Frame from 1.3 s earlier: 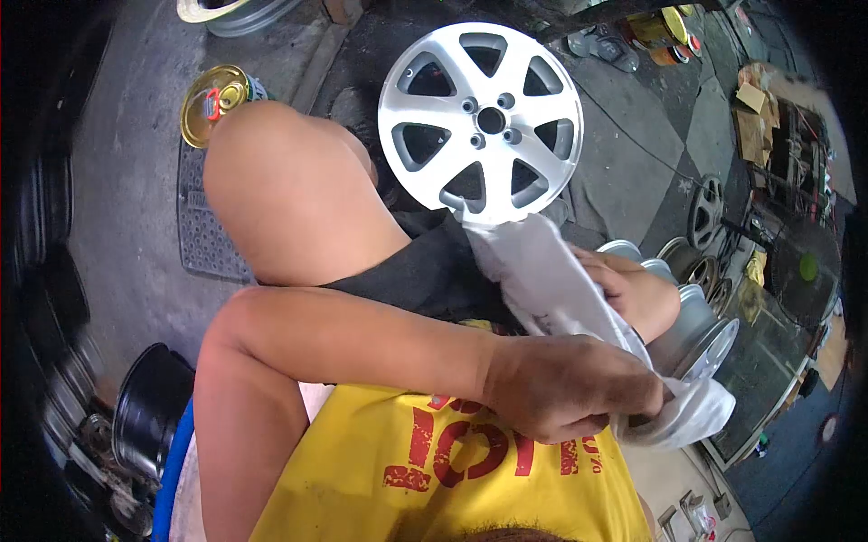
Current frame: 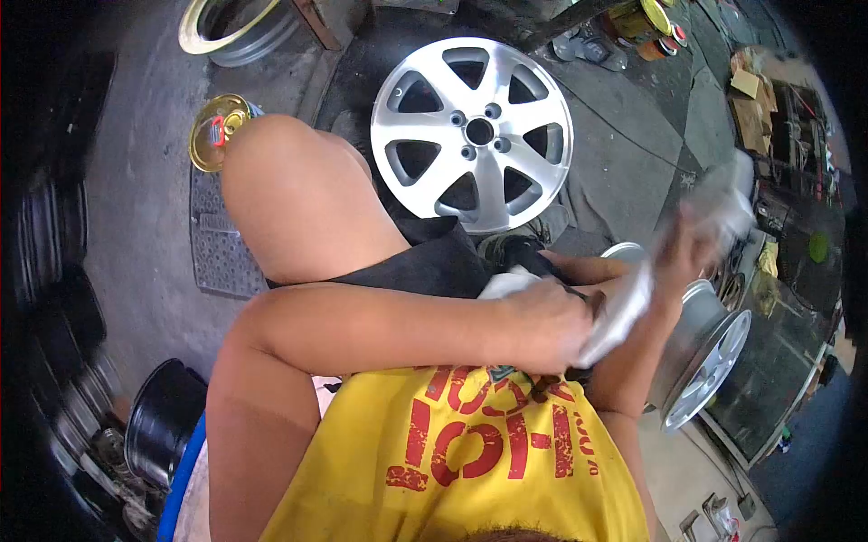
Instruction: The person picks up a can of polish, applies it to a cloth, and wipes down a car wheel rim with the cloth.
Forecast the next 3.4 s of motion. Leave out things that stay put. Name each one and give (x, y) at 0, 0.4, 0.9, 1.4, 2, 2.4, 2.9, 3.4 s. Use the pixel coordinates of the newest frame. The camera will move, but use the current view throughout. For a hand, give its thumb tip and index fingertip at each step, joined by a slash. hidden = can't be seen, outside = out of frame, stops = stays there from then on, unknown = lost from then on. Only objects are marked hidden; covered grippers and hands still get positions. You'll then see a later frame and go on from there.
white cloth: (637, 287) (448, 241) (417, 220) (606, 198) (666, 287) (616, 297) (577, 263) (631, 261)
left hand: (557, 352)/(571, 325) (489, 323)/(483, 315) (458, 308)/(458, 296) (531, 276)/(539, 236) (620, 217)/(623, 194) (635, 278)/(661, 268) (587, 230)/(639, 208) (552, 361)/(568, 325)
right hand: (685, 195)/(668, 212) (427, 253)/(437, 231) (389, 219)/(397, 199) (736, 186)/(717, 136) (741, 356)/(747, 320) (685, 327)/(671, 231) (611, 263)/(609, 247) (678, 158)/(675, 142)

